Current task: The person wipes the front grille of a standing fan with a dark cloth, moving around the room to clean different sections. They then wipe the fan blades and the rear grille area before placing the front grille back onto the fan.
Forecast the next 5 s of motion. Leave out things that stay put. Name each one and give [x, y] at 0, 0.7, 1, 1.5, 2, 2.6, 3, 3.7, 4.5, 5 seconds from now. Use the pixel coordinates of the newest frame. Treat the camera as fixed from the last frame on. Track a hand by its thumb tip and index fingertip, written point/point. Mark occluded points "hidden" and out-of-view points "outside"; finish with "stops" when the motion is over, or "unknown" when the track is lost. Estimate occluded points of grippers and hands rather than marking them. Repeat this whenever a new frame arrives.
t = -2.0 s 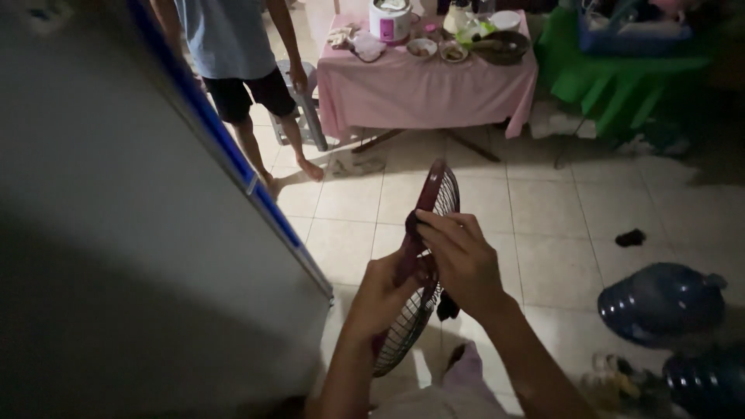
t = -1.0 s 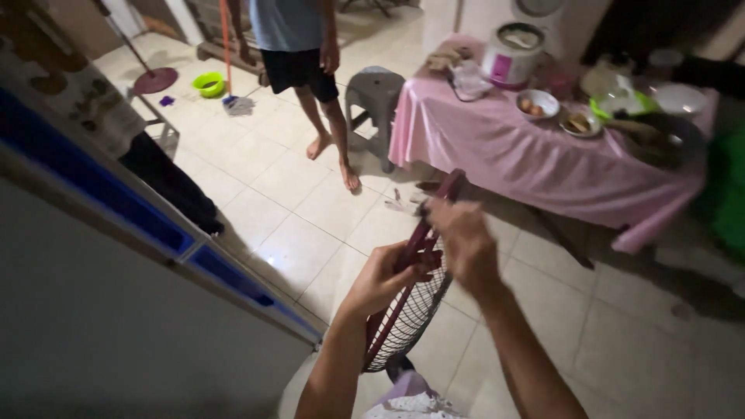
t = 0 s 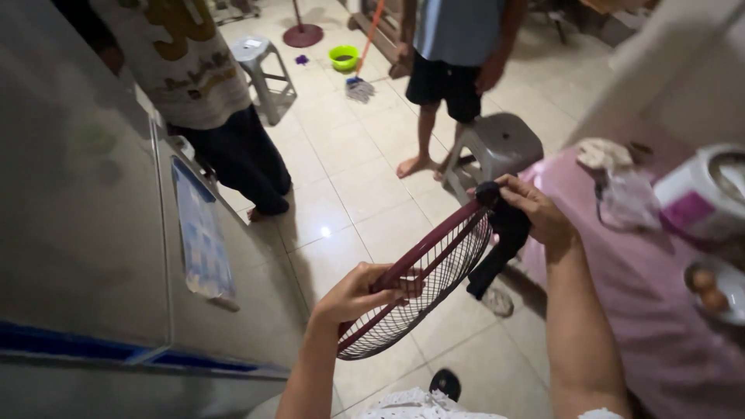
maroon-rimmed wire fan grille: [419, 279] [403, 169] [383, 101] [367, 62] [363, 46] [345, 12] outside outside outside outside
dark cloth: [501, 233] [448, 128] [405, 75] [382, 43] [374, 24] outside outside outside outside outside
left hand: [400, 294]/[417, 270] [391, 186]/[399, 174] [389, 116]/[390, 103] [371, 61]/[372, 49] [367, 42]/[368, 35] [348, 10]/[350, 4] outside outside outside outside
right hand: [502, 189]/[488, 188] [420, 110]/[420, 108] [381, 56]/[379, 52] [370, 16]/[365, 9] [366, 10]/[359, 5] outside outside outside outside outside

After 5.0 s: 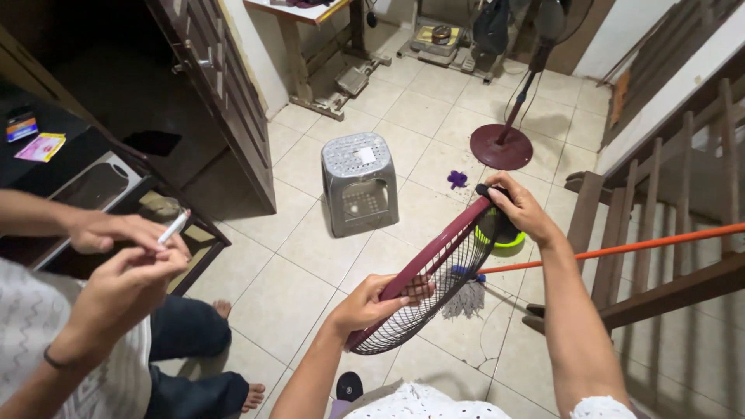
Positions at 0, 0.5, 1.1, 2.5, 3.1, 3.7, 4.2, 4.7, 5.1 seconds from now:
maroon-rimmed wire fan grille: [423, 279] [477, 221] [475, 235] [483, 273] [479, 270] [483, 272] [493, 257] [488, 252] [496, 248]
dark cloth: [491, 212] [482, 265] [470, 231] [539, 232] [492, 260] [536, 242] [508, 282] [557, 306] [561, 275]
left hand: [407, 302]/[425, 277] [446, 278]/[458, 252] [463, 265]/[474, 247] [490, 297]/[500, 265] [477, 296]/[487, 269] [490, 299]/[502, 264] [486, 288]/[500, 267] [494, 276]/[503, 240] [496, 285]/[508, 252]
right hand: [490, 194]/[486, 188] [464, 213]/[465, 202] [464, 237]/[464, 228] [536, 205]/[539, 198] [489, 260]/[491, 251] [541, 199]/[545, 191] [501, 252]/[504, 244] [567, 275]/[572, 267] [569, 242]/[575, 235]

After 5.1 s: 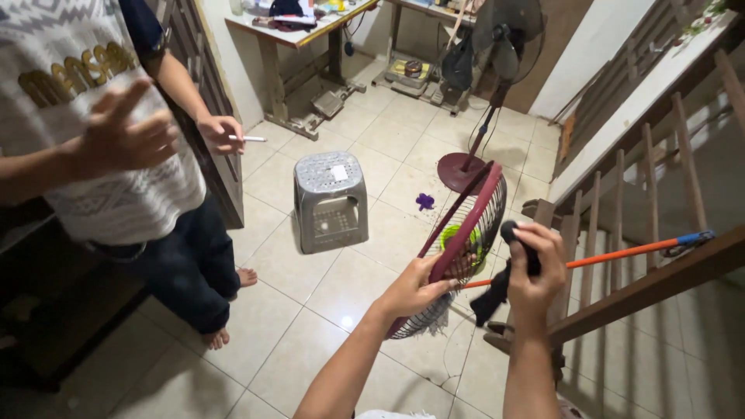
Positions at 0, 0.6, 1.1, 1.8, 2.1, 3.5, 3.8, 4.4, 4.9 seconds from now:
maroon-rimmed wire fan grille: [452, 250] [442, 260] [415, 262] [412, 260] [402, 268] [478, 325] [478, 307] [483, 275] [467, 263]
dark cloth: [505, 270] [496, 231] [448, 251] [462, 216] [422, 274] [516, 328] [548, 304] [542, 274] [486, 258]
left hand: [452, 284]/[462, 254] [452, 296]/[468, 269] [431, 279]/[437, 258] [412, 289]/[425, 260] [409, 287]/[419, 260] [465, 350]/[487, 320] [470, 323]/[509, 281] [472, 306]/[506, 276] [455, 296]/[467, 272]
right hand: [511, 241]/[516, 235] [509, 178]/[511, 173] [445, 217]/[445, 209] [473, 168]/[475, 163] [421, 239]/[421, 231] [520, 306]/[521, 298] [567, 264]/[581, 237] [534, 240]/[538, 224] [468, 259]/[465, 242]

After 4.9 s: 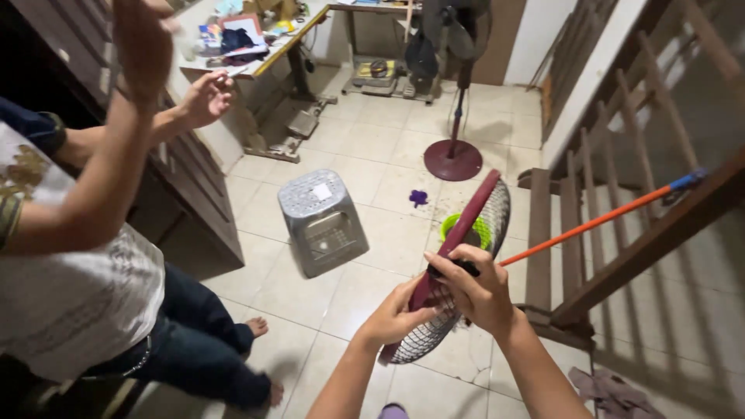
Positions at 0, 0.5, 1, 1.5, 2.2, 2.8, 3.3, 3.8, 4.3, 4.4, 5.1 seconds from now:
maroon-rimmed wire fan grille: [446, 272] [389, 273] [363, 277] [355, 282] [392, 285] [375, 205] [369, 166] [363, 210] [362, 210] [363, 216] [373, 222]
dark cloth: [459, 269] [442, 214] [413, 247] [396, 247] [440, 274] [392, 169] [388, 165] [398, 194] [392, 195] [404, 186] [405, 207]
left hand: [440, 312]/[449, 282] [382, 315]/[386, 281] [357, 314]/[362, 281] [351, 315]/[356, 275] [387, 316]/[393, 277] [352, 265]/[362, 248] [365, 199]/[376, 176] [364, 221]/[374, 197] [362, 230]/[370, 204] [362, 231]/[371, 206] [373, 237]/[381, 210]
right hand: [441, 272]/[432, 257] [404, 224]/[394, 220] [392, 182]/[385, 172] [383, 192]/[373, 183] [427, 192]/[418, 182] [378, 142]/[375, 136] [363, 116]/[365, 108] [392, 142]/[389, 132] [392, 148]/[385, 143] [399, 141]/[397, 135] [395, 165]/[391, 159]

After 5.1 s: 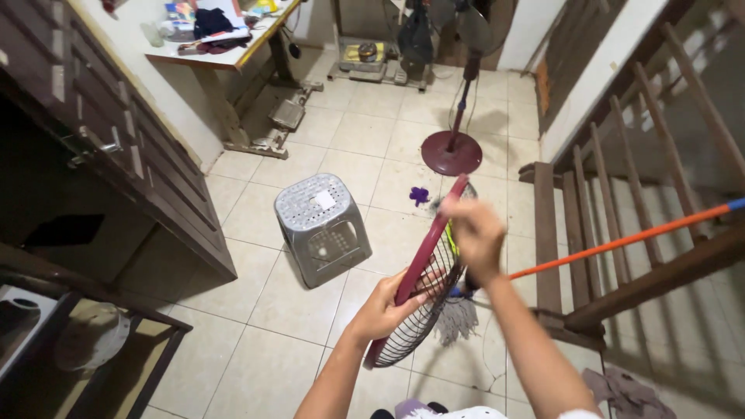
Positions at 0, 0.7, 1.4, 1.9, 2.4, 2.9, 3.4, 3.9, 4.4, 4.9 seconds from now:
maroon-rimmed wire fan grille: [421, 279] [437, 294] [423, 210] [382, 213] [395, 234] [405, 258] [423, 259] [437, 246] [466, 226] [462, 190]
dark cloth: [466, 265] [466, 210] [474, 226] [415, 224] [433, 178] [449, 193] [464, 218] [485, 196] [523, 180] [504, 179]
left hand: [422, 299]/[429, 264] [433, 343]/[429, 297] [420, 279]/[410, 250] [398, 249]/[396, 221] [403, 254]/[404, 235] [409, 278]/[408, 250] [427, 279]/[425, 244] [436, 280]/[438, 240] [426, 296]/[448, 240] [465, 217]/[475, 186]
right hand: [448, 212]/[444, 206] [442, 173]/[439, 168] [414, 163]/[415, 150] [390, 177]/[383, 177] [399, 217]/[392, 213] [414, 213]/[403, 210] [437, 148]/[438, 147] [461, 137]/[460, 127] [505, 127]/[498, 126] [467, 133]/[469, 120]

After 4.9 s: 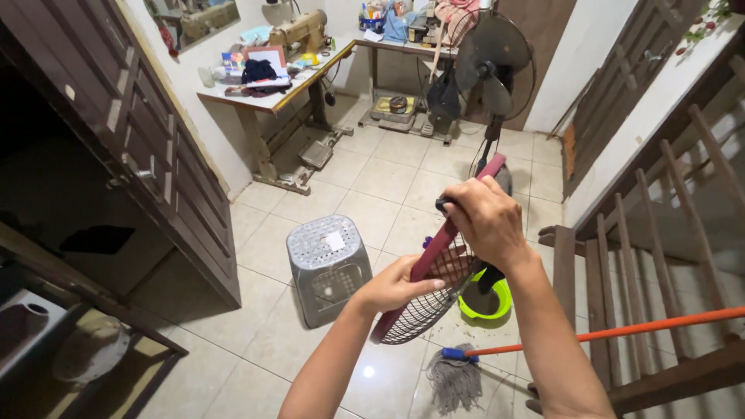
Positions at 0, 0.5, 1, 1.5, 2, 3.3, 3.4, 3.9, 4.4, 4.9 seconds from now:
maroon-rimmed wire fan grille: [440, 258] [423, 266] [418, 280] [414, 294] [409, 300] [404, 267] [400, 271] [391, 282] [381, 293] [370, 289]
dark cloth: [480, 254] [440, 246] [465, 241] [464, 270] [457, 289] [429, 292] [447, 265] [429, 280] [444, 261] [476, 232]
left hand: [442, 285]/[458, 255] [431, 283]/[443, 261] [426, 302]/[439, 273] [419, 315]/[433, 286] [417, 324]/[432, 295] [400, 297]/[412, 273] [397, 303]/[409, 275] [387, 309]/[399, 284] [371, 317]/[386, 290] [330, 306]/[344, 277]
right hand: [447, 204]/[449, 193] [431, 244]/[436, 232] [454, 202]/[453, 202] [460, 191]/[462, 187] [456, 217]/[453, 216] [407, 245]/[405, 237] [443, 200]/[440, 200] [430, 218]/[419, 217] [437, 203]/[433, 206] [484, 205]/[479, 205]

